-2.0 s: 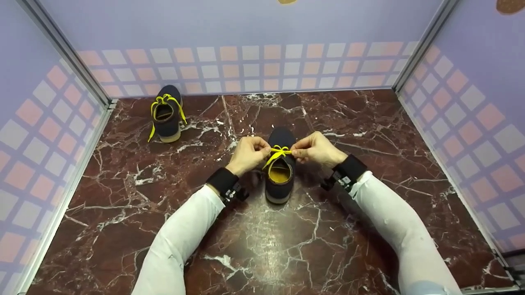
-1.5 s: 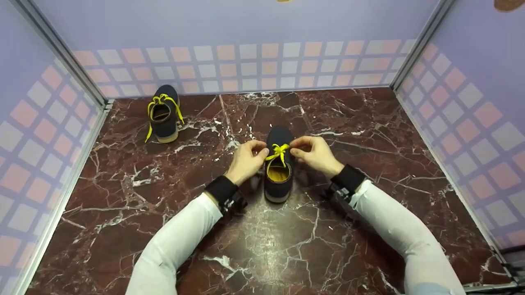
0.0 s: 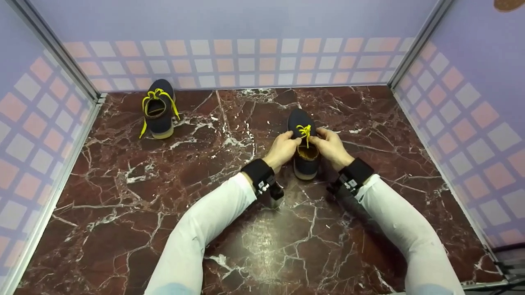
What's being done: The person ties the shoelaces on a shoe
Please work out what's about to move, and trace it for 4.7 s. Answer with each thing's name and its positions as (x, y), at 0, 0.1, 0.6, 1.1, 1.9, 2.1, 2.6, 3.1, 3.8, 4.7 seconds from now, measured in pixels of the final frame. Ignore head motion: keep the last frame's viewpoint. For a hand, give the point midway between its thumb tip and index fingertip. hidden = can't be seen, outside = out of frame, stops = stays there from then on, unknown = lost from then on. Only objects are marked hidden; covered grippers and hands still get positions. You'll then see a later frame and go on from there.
dark shoe with yellow laces: (160, 110) (160, 110) (160, 110) (160, 110) (160, 108) (160, 108) (160, 108) (161, 107) (171, 113) (188, 124)
left hand: (294, 131) (295, 130) (297, 125) (268, 111) (173, 96) (166, 97) (160, 99) (159, 99) (168, 105) (188, 112)

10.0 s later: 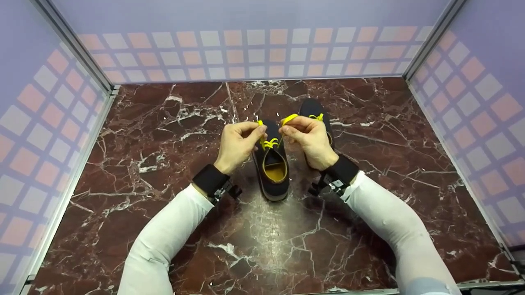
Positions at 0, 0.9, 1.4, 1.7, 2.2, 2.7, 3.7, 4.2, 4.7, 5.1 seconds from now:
left hand: (263, 126) (277, 129) (272, 128) (269, 124) (271, 120) (271, 121) (270, 118) (263, 107) (260, 107) (246, 108)
right hand: (280, 123) (269, 112) (272, 112) (278, 121) (275, 131) (268, 127) (273, 114) (277, 107) (293, 102) (295, 107)

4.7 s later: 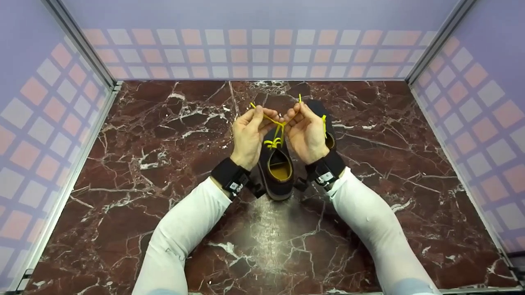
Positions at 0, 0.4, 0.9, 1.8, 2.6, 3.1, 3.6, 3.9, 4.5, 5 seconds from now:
left hand: (264, 107) (249, 107) (244, 109) (236, 111) (230, 115) (225, 120) (227, 120) (246, 127) (257, 154) (262, 154)
right hand: (297, 103) (298, 107) (300, 109) (302, 113) (311, 116) (301, 130) (293, 141) (287, 143) (281, 150) (281, 154)

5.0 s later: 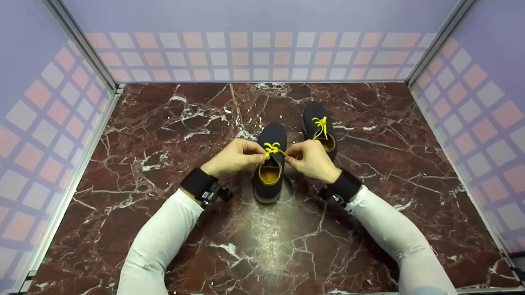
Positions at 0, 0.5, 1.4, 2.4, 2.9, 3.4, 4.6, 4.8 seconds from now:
left hand: (263, 155) (268, 144) (269, 140) (270, 142) (271, 141) (269, 140) (260, 145) (259, 145)
right hand: (282, 156) (282, 157) (282, 151) (264, 109) (241, 119) (262, 129) (267, 141) (268, 140)

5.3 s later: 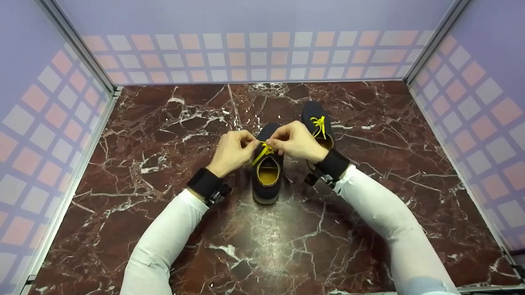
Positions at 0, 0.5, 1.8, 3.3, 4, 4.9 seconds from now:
left hand: (255, 141) (256, 143) (273, 148) (267, 142) stops

